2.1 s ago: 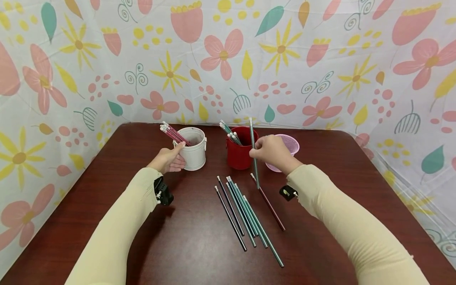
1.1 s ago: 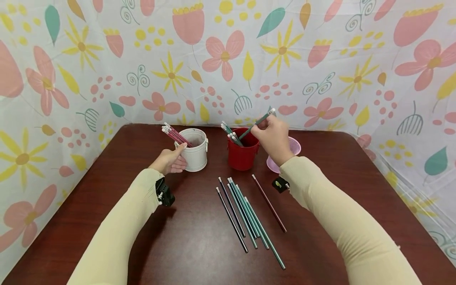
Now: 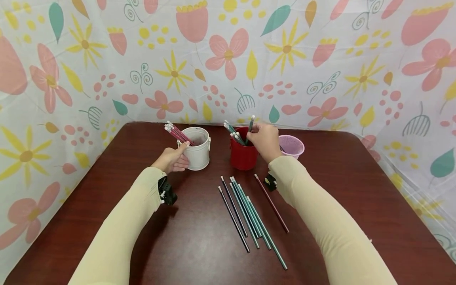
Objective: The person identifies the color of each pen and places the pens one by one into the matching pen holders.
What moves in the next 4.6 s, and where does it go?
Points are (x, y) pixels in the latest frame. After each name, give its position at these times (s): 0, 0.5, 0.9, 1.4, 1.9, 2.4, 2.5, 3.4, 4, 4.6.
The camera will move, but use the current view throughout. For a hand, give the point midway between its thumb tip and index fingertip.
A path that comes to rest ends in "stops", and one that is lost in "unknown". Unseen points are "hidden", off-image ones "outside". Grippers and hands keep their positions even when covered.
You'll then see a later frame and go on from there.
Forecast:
green pencil with white eraser: (250, 131) (248, 138) (246, 139) (241, 138) hidden hidden hidden hidden hidden hidden
green pencil with white eraser: (267, 233) (267, 233) (267, 233) (267, 233) (267, 233) (267, 233) (267, 233) (265, 232) (264, 225) (266, 181)
right hand: (256, 133) (256, 141) (255, 146) (254, 141) (260, 158) (270, 212) (270, 214) (267, 219) (267, 213) (274, 172)

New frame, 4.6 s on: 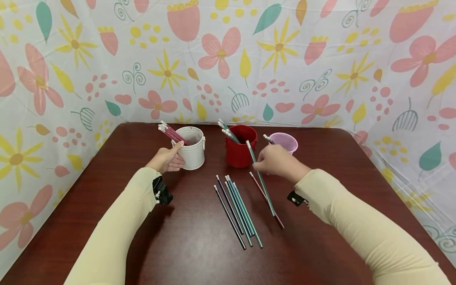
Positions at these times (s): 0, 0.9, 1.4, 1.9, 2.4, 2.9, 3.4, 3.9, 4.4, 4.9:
green pencil with white eraser: (261, 178) (259, 112) (247, 110) (246, 127) (240, 136) (241, 137) (236, 137) hidden hidden hidden
right hand: (269, 169) (268, 112) (256, 107) (253, 121) (249, 138) (251, 141) (249, 137) (249, 187) (250, 203) (249, 204)

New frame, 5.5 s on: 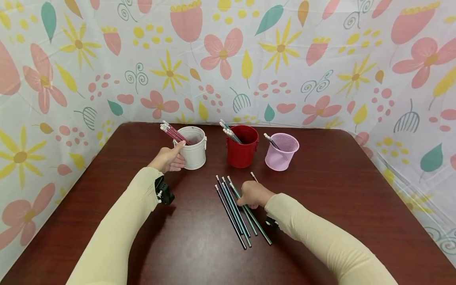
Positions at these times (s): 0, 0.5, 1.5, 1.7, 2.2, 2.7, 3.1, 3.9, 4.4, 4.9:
green pencil with white eraser: (251, 214) (253, 207) (247, 155) (251, 143) (259, 109) (254, 104) (246, 120) (241, 139) stops
right hand: (250, 204) (251, 198) (246, 150) (251, 137) (266, 97) (262, 98) (253, 112) (245, 137) (247, 138) (257, 143)

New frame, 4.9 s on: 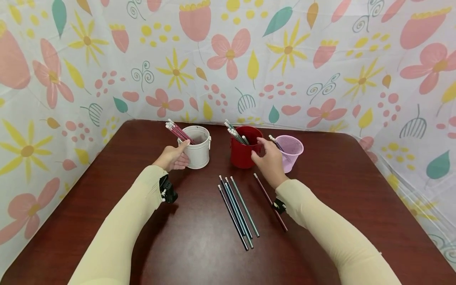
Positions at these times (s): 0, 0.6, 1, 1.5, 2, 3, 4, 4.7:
green pencil with white eraser: (245, 207) (245, 207) (243, 207) (245, 207) (244, 181) (252, 154) (260, 111) (255, 127)
right hand: (262, 145) (250, 190) (252, 205) (253, 205) (252, 182) (257, 151) (266, 110) (261, 121)

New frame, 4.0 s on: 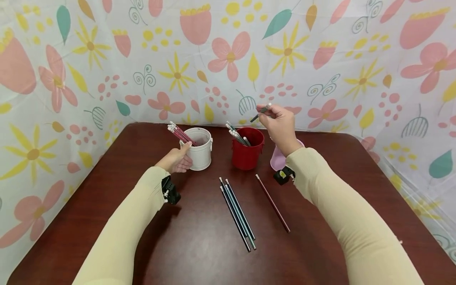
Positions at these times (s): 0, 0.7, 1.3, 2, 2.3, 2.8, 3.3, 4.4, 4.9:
green pencil with white eraser: (261, 112) (256, 129) (256, 136) (255, 141) stops
green pencil with white eraser: (241, 217) (241, 217) (241, 217) (241, 217) (241, 217) (241, 217) (241, 217) (238, 217) (240, 203)
right hand: (266, 111) (262, 122) (260, 135) (261, 140) (264, 144) (251, 192) (244, 202) (243, 203) (246, 191)

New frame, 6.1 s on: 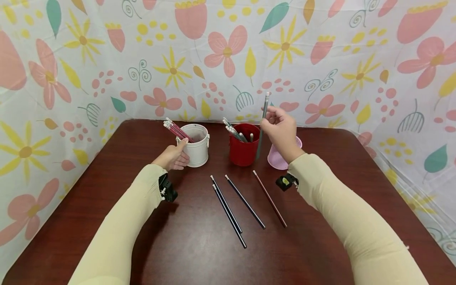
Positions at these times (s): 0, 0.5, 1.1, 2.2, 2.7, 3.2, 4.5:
green pencil with white eraser: (263, 125) (262, 117) (247, 136) hidden hidden hidden hidden
dark blue pencil with white eraser: (245, 201) (245, 201) (245, 201) (245, 201) (245, 202) (245, 203) (261, 124)
right hand: (270, 115) (272, 111) (255, 136) (250, 159) (247, 198) (249, 200) (265, 125)

